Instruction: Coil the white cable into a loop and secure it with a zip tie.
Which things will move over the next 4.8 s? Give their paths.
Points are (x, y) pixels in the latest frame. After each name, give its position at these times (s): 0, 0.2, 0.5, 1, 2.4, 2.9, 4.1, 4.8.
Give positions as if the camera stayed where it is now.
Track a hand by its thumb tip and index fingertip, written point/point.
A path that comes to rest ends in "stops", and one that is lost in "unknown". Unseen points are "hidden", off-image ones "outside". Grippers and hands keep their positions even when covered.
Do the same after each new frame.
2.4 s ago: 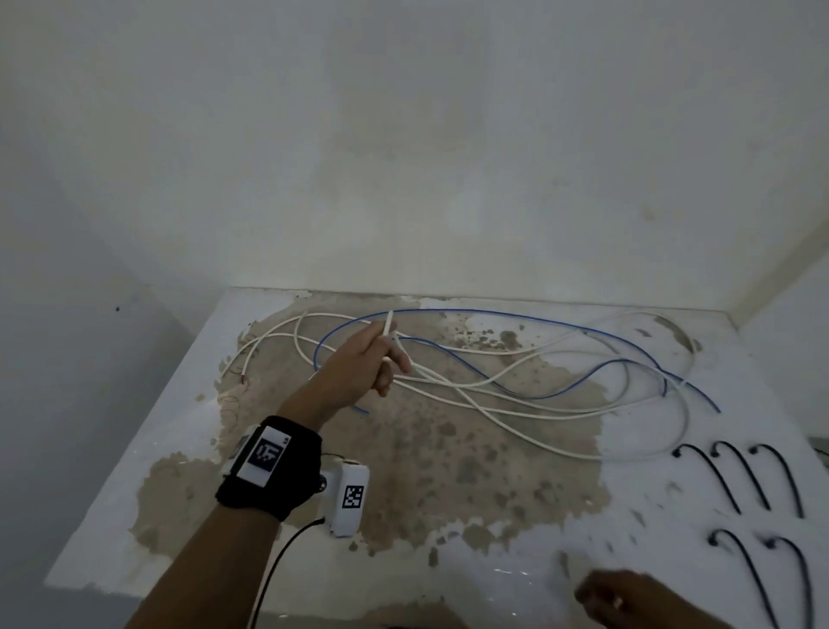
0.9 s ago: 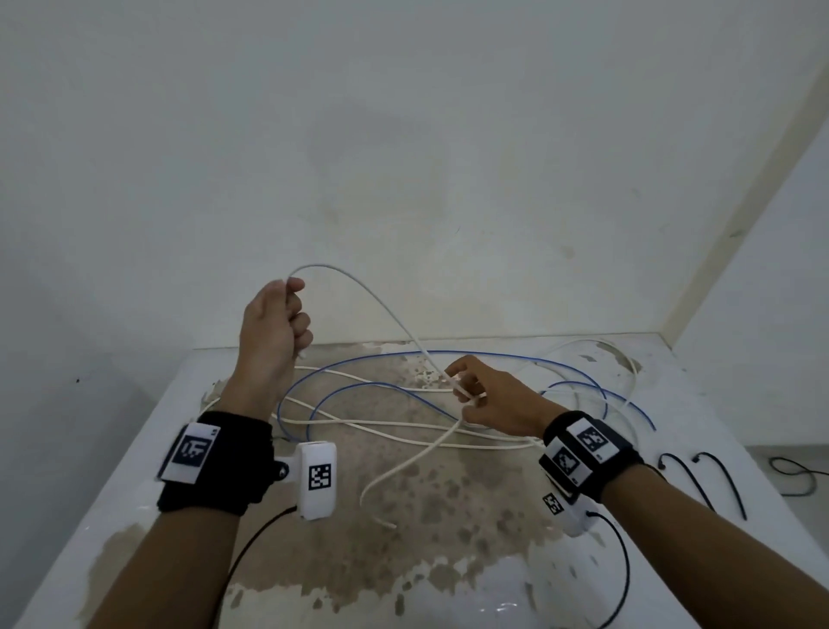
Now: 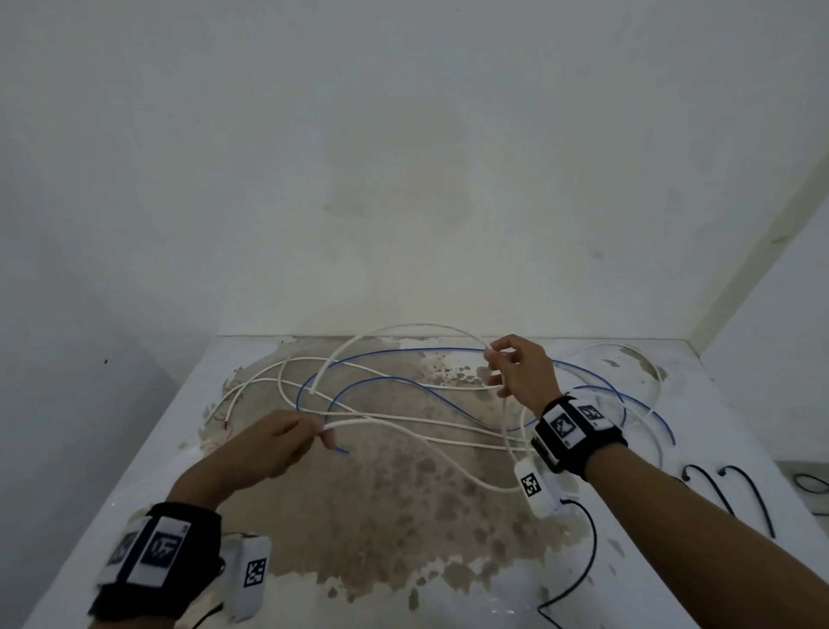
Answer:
white cable: (453, 463) (432, 389) (441, 357) (427, 389) (444, 349) (459, 352) (457, 356) (455, 363)
left hand: (318, 419)/(327, 451) (332, 360)/(350, 387) (325, 317)/(349, 327) (407, 319)/(431, 329) (416, 297)/(423, 320) (421, 295)/(439, 323) (423, 306)/(441, 325) (409, 314)/(420, 332)
right hand: (488, 350)/(491, 357) (450, 381)/(448, 385) (454, 371)/(437, 406) (452, 394)/(438, 401) (474, 291)/(457, 308) (484, 289)/(464, 298) (492, 293)/(482, 293) (489, 326)/(475, 319)

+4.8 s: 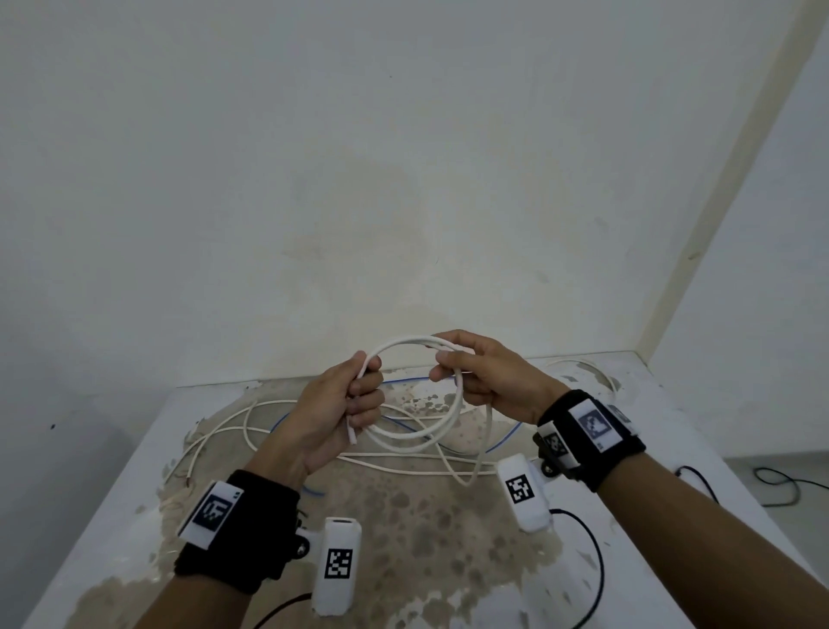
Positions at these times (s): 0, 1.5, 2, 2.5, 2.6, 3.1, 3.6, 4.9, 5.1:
white cable: (409, 394) (399, 401) (408, 377) (390, 383) (391, 384) (397, 392) (305, 342) (434, 378) (440, 380)
left hand: (362, 351)/(373, 367) (377, 353)/(396, 372) (354, 340)/(391, 345) (337, 326)/(361, 325) (340, 328)/(366, 341) (354, 341)/(370, 364) (247, 311)/(275, 320) (374, 349)/(405, 370) (381, 354)/(411, 370)
right hand: (440, 356)/(427, 350) (400, 346)/(400, 338) (427, 342)/(413, 340) (409, 378)/(396, 357) (413, 374)/(403, 333) (421, 350)/(407, 334) (430, 403)/(421, 408) (461, 344)/(457, 346) (477, 335)/(468, 334)

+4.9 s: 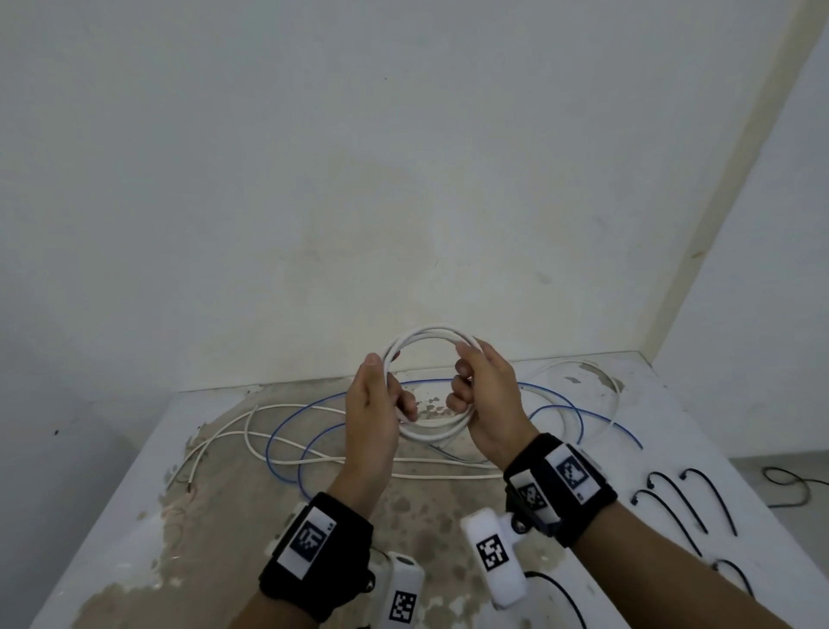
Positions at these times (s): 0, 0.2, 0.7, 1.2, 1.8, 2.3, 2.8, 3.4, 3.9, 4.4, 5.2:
white cable: (431, 384) (438, 385) (483, 415) (559, 441) (578, 459) (528, 434) (506, 412) (455, 373) (462, 379) (455, 380) (465, 386)
black zip tie: hidden hidden hidden hidden (734, 586) (671, 576) (623, 528) (525, 432) (523, 433) (524, 414) (484, 344)
left hand: (370, 356)/(401, 376) (377, 360)/(408, 376) (445, 360)/(461, 378) (517, 384)/(533, 411) (545, 401)/(543, 431) (496, 386)/(494, 417) (468, 362)/(465, 395) (403, 335)/(436, 347) (421, 328)/(440, 341) (416, 328)/(444, 324) (427, 327)/(459, 326)
right hand: (458, 349)/(455, 351) (475, 340)/(465, 338) (511, 353)/(490, 351) (607, 410)/(569, 409) (662, 460)/(630, 460) (660, 558)/(662, 571) (575, 331)/(566, 326) (483, 344)/(496, 373) (489, 349)/(500, 384) (523, 347)/(500, 355) (493, 338)/(486, 326)

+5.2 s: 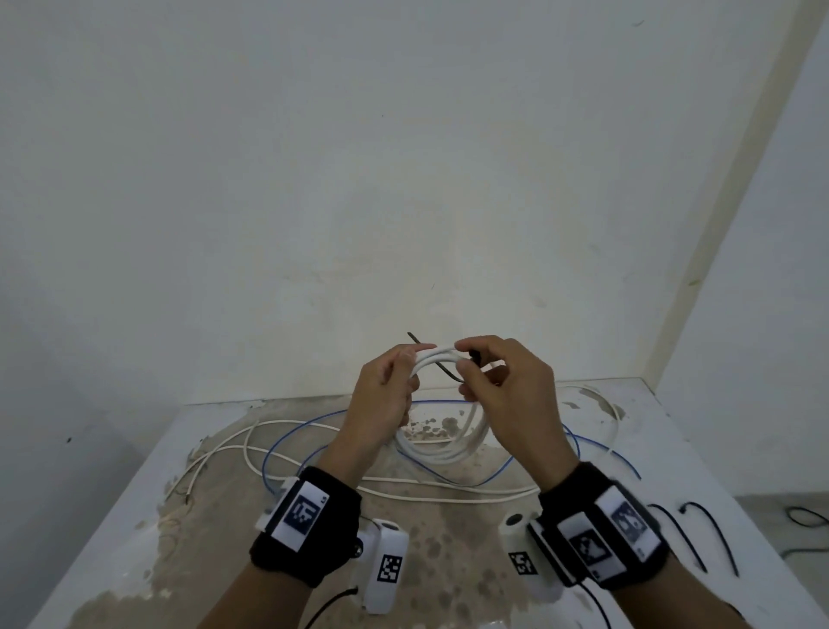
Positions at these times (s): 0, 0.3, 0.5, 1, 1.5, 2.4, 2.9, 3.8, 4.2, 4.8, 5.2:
white cable: (440, 406) (444, 414) (444, 421) (449, 452) (443, 481) (440, 496) (443, 494) (465, 485) (494, 494) stops
black zip tie: (443, 366) (447, 372) (442, 374) (447, 384) (453, 418) (457, 432) (454, 434) (478, 432) (519, 440) (527, 442) (530, 443)
left hand: (407, 348)/(437, 348) (411, 361)/(409, 360) (416, 365)/(413, 362) (427, 385)/(450, 363) (424, 408)/(454, 394) (427, 420)/(456, 416) (425, 418)/(454, 413) (443, 411)/(472, 404) (466, 417)/(497, 412) (476, 421)/(505, 419) (481, 417)/(508, 412)
right hand: (468, 360)/(461, 349) (456, 366)/(451, 341) (454, 376)/(450, 353) (463, 378)/(468, 371) (461, 388)/(469, 383) (470, 400)/(468, 394) (464, 401)/(464, 399) (481, 409)/(479, 404) (522, 406)/(521, 398) (519, 411)/(517, 404) (516, 411)/(512, 406)

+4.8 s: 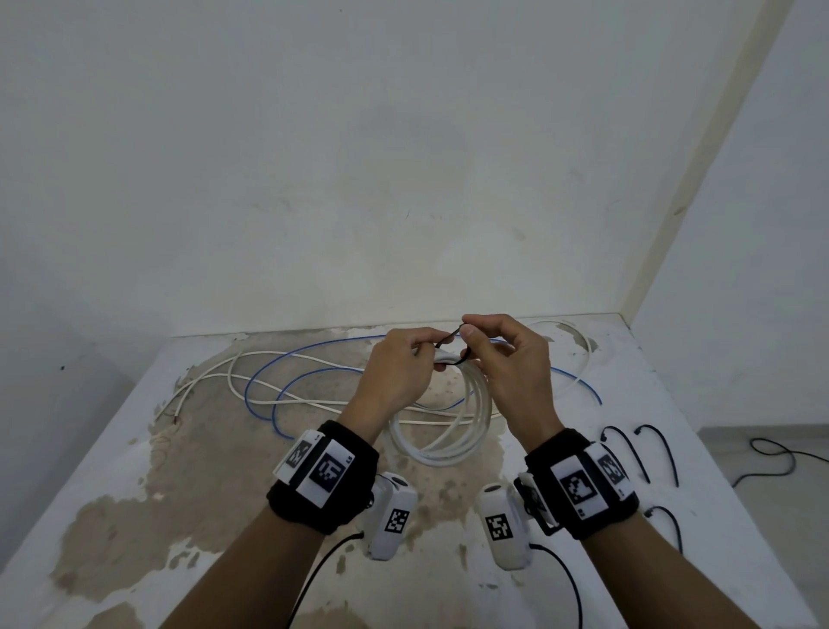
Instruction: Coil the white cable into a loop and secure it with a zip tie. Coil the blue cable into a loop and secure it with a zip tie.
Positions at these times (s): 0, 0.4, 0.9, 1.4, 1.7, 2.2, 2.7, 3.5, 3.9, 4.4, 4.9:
white cable: (440, 407) (443, 408) (458, 427) (463, 435) (462, 437) (467, 445) (479, 450) (482, 448) (482, 462) (485, 487) (485, 479)
blue cable: (369, 337) (369, 337) (369, 337) (369, 337) (369, 337) (369, 337) (369, 337) (369, 337) (369, 337) (369, 337) (464, 296)
black zip tie: (457, 349) (459, 350) (477, 358) (478, 353) (481, 357) (483, 359) (492, 361) (463, 372) (483, 406) (489, 437) (489, 442)
left hand: (427, 339)/(457, 338) (431, 334)/(459, 331) (449, 352)/(479, 348) (452, 359)/(480, 369) (451, 362)/(477, 367) (477, 367)/(484, 365) (489, 374)/(487, 389) (462, 377)/(465, 400) (450, 437)/(461, 444) (447, 443)/(448, 440) (529, 364)/(521, 353)
right hand: (467, 328)/(466, 322) (464, 328)/(461, 324) (499, 327)/(496, 334) (491, 333)/(487, 335) (489, 341)/(490, 353) (486, 339)/(489, 347) (496, 336)/(502, 345) (489, 392)/(480, 402) (511, 431)/(502, 431) (516, 466)/(509, 464) (516, 489)/(515, 474)

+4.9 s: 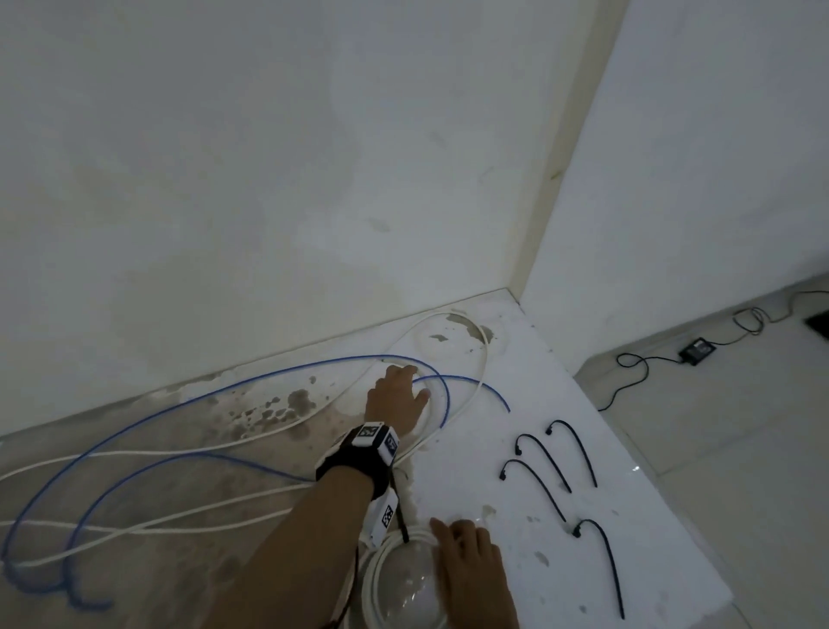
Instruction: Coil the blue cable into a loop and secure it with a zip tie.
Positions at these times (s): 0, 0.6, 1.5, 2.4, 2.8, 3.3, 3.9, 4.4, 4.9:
blue cable: (311, 364) (257, 353) hidden hidden hidden hidden hidden hidden hidden
left hand: (424, 390)/(414, 374) (373, 359)/(366, 374) (228, 350)/(225, 386) outside outside outside outside outside outside
right hand: (438, 559)/(434, 534) (451, 552)/(443, 523) (366, 334)/(364, 345) (229, 336)/(231, 333) (145, 423)/(140, 427) (77, 449)/(86, 451) (118, 603)/(113, 627) (277, 397)/(295, 390) (242, 335)/(223, 329)

